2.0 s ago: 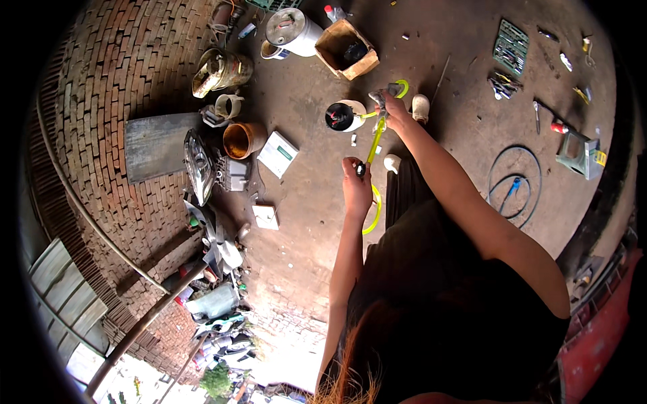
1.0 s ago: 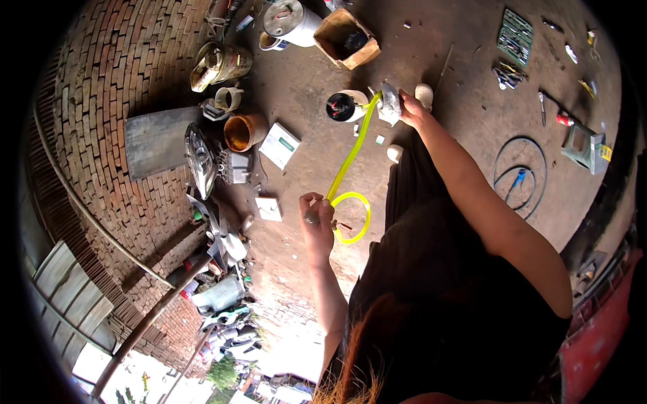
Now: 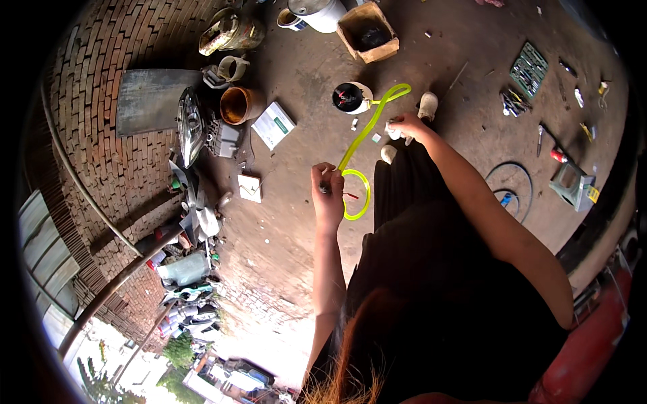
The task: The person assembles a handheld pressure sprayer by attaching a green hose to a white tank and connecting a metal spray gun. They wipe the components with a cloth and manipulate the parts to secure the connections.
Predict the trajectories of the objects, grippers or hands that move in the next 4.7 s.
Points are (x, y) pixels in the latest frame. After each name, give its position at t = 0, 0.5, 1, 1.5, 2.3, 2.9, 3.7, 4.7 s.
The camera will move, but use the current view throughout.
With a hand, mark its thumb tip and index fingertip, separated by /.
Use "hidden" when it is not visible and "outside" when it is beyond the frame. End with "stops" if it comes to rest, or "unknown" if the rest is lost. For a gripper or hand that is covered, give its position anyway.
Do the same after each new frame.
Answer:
yellow-green hose: (352, 149) (369, 133) (392, 115) (371, 160) (356, 139) (392, 162) (391, 184) (401, 194)
metal spray gun with red valve: (329, 189) (348, 173) (365, 163) (336, 203) (364, 169) (374, 188) (381, 219) (403, 218)
grey-white wiping cloth: (394, 129) (372, 148) (377, 126) (415, 92) (368, 133) (404, 113) (397, 128) (406, 146)
left hand: (338, 173)/(333, 169) (356, 159)/(349, 158) (371, 153)/(360, 150) (343, 190)/(339, 184) (369, 163)/(362, 149) (380, 179)/(374, 169) (381, 205)/(370, 195) (399, 209)/(389, 199)
right hand: (390, 126)/(394, 128) (380, 140)/(369, 144) (376, 123)/(369, 127) (410, 87)/(411, 92) (368, 126)/(367, 132) (403, 111)/(404, 110) (405, 122)/(401, 123) (405, 137)/(399, 144)

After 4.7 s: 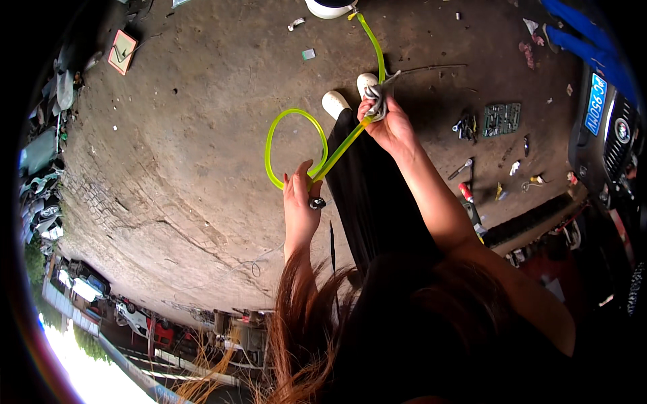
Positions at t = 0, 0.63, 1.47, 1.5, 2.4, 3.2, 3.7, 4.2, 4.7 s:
yellow-green hose: (330, 164) (338, 164) (377, 110) (374, 111) (361, 84) (364, 83) (369, 86) (357, 86) (356, 85)
metal spray gun with red valve: (316, 202) (317, 215) (351, 92) (351, 92) (347, 108) (348, 115) (352, 118) (342, 120) (344, 121)
grey-white wiping cloth: (376, 101) (382, 38) (349, 52) (348, 54) (353, 35) (349, 37) (345, 30) (349, 33) (358, 19)
left hand: (315, 183)/(308, 163) (322, 200)/(313, 181) (356, 90)/(354, 91) (353, 92)/(352, 92) (358, 107)/(359, 98) (363, 110)/(364, 104) (368, 109)/(367, 107) (356, 111)/(356, 108) (356, 114)/(356, 109)
right hand: (382, 89)/(369, 91) (379, 37)/(375, 41) (347, 50)/(342, 56) (346, 50)/(342, 57) (356, 31)/(350, 36) (366, 25)/(355, 31) (353, 29)/(339, 32) (354, 33)/(350, 32) (364, 16)/(364, 12)

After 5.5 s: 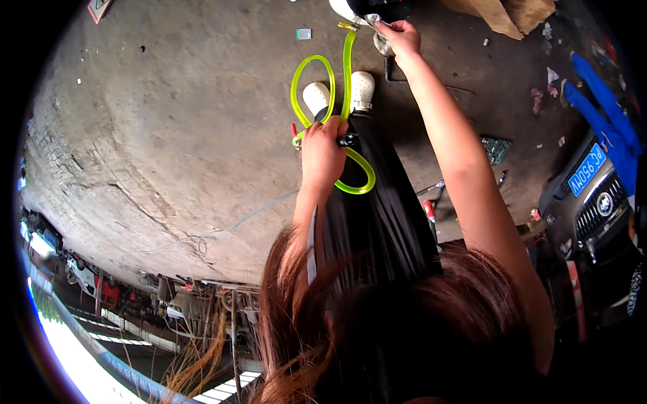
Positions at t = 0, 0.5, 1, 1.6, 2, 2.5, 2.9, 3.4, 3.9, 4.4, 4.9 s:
yellow-green hose: (346, 103) (342, 103) (347, 100) (348, 103) (346, 105) (343, 104) (346, 103) (350, 106) (298, 119) (321, 202) (290, 225)
metal spray gun with red valve: (323, 140) (319, 142) (327, 137) (327, 137) (326, 139) (322, 140) (325, 137) (328, 141) (323, 139) (288, 236) (272, 281)
grey-white wiping cloth: (380, 36) (350, 31) (355, 29) (349, 28) (335, 50) (339, 40) (344, 39) (345, 70) (345, 98) (385, 58) (370, 66)
left hand: (338, 135)/(342, 129) (337, 136)/(339, 129) (344, 124)/(343, 125) (343, 128)/(344, 123) (343, 132)/(344, 124) (341, 126)/(340, 125) (341, 129)/(343, 122) (342, 137)/(346, 127) (339, 132)/(339, 127) (296, 220)/(294, 210) (270, 257)/(262, 251)
right hand: (374, 25)/(387, 27) (354, 25)/(362, 26) (355, 31)/(341, 39) (348, 26)/(337, 33) (375, 40)/(344, 34) (358, 33)/(348, 26) (355, 27)/(338, 28) (350, 49)/(341, 57) (355, 75)/(346, 83) (388, 46)/(385, 48) (370, 54)/(372, 60)

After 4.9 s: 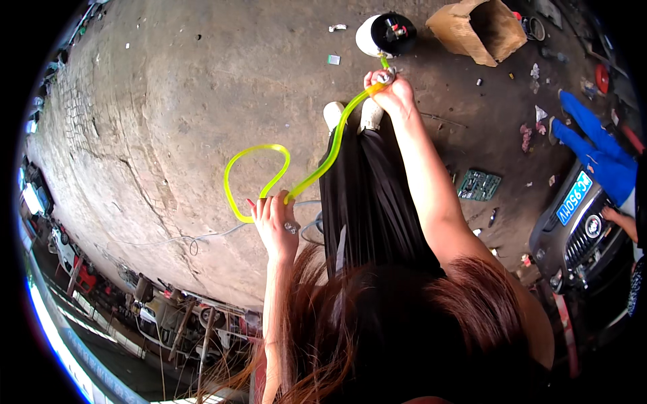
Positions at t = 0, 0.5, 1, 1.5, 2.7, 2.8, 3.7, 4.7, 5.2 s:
yellow-green hose: (311, 179) (326, 187) (340, 140) (414, 101) (456, 70) (432, 51) (359, 45) (366, 55) (374, 62)
metal spray gun with red valve: (285, 224) (303, 229) (300, 198) (342, 175) (425, 47) (393, 43) (339, 20) (327, 71) (341, 57)
grey-white wiping cloth: (386, 77) (389, 124) (374, 156) (379, 144) (447, 88) (431, 77) (391, 55) (386, 64) (388, 71)
left hand: (289, 201)/(285, 192) (310, 205)/(305, 193) (320, 184)/(328, 169) (359, 171)/(369, 152) (448, 43)/(446, 53) (409, 14)/(415, 28) outside/(339, 5) (332, 63)/(328, 71) (338, 53)/(338, 48)
right hand: (387, 70)/(389, 72) (387, 113)/(386, 119) (388, 144)/(378, 148) (400, 138)/(379, 144) (424, 108)/(460, 80) (416, 94)/(438, 67) (387, 60)/(391, 52) (387, 71)/(382, 65) (388, 76)/(388, 72)

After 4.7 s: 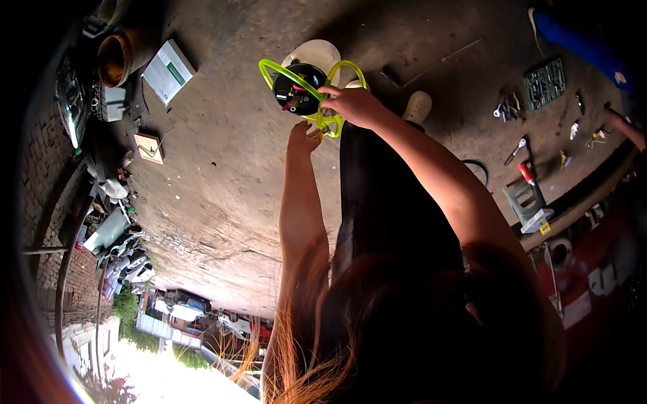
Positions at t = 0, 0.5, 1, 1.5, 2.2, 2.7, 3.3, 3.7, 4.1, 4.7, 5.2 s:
yellow-green hose: (313, 94) (322, 101) (310, 99) (318, 112) (349, 120) (427, 139) (358, 173) (295, 237) (279, 249) (261, 262) (265, 263)
metal spray gun with red valve: (308, 127) (297, 123) (275, 113) (302, 116) (346, 124) (367, 145) (280, 215) (266, 247) (266, 267) (265, 285) (282, 275)
grey-white wiping cloth: (328, 103) (338, 101) (333, 83) (359, 120) (388, 227) (451, 260) (442, 202) (404, 187) (321, 256) (310, 288) (298, 262)
left hand: (303, 120)/(310, 123) (290, 125)/(288, 118) (272, 113)/(277, 110) (293, 157)/(298, 154) (353, 168)/(378, 153) (361, 146)/(375, 137) (292, 220)/(294, 209) (276, 252)/(278, 239) (272, 269)/(272, 253) (266, 294)/(264, 256) (277, 292)/(301, 257)
right hand: (335, 110)/(326, 107) (343, 107)/(340, 101) (333, 95)/(332, 85) (347, 125)/(352, 119) (372, 183)/(373, 210) (437, 214)/(443, 245) (414, 167)/(415, 172) (398, 178)/(395, 164) (321, 254)/(310, 243) (314, 287)/(301, 277) (298, 253)/(281, 259)

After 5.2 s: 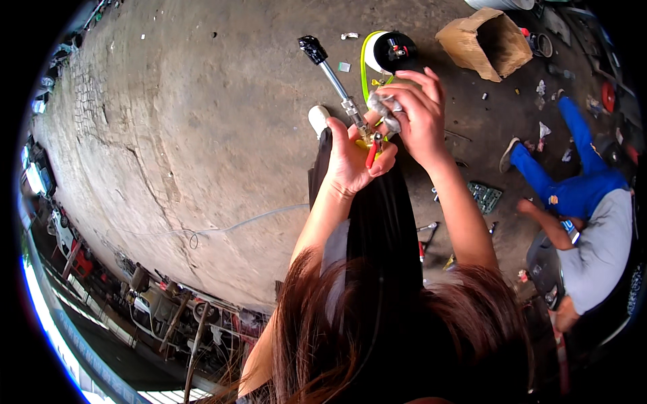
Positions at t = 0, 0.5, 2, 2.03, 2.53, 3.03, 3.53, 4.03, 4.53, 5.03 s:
yellow-green hose: (364, 81) (352, 86) (350, 61) (350, 61) (346, 73) (346, 80) (345, 79) (357, 63) (396, 71) (395, 71)
metal spray gun with red valve: (350, 107) (365, 101) (353, 86) (352, 86) (332, 91) (332, 95) (296, 128) (314, 95) (320, 91) (340, 87)
grey-white wiping cloth: (385, 109) (396, 128) (385, 132) (385, 132) (415, 139) (374, 138) (370, 150) (355, 125) (342, 112) (369, 113)
left hand: (317, 120)/(390, 109) (354, 104)/(389, 96) (358, 99)/(385, 88) (359, 98)/(386, 88) (336, 101)/(372, 89) (332, 106)/(369, 95) (292, 146)/(333, 119) (318, 113)/(335, 80) (326, 102)/(336, 73) (351, 100)/(346, 77)
right hand: (392, 103)/(386, 91) (387, 126)/(386, 120) (382, 135)/(384, 118) (382, 134)/(383, 118) (416, 143)/(417, 130) (378, 152)/(374, 140) (370, 155)/(369, 145) (355, 127)/(347, 124) (337, 109)/(331, 106) (367, 109)/(367, 101)

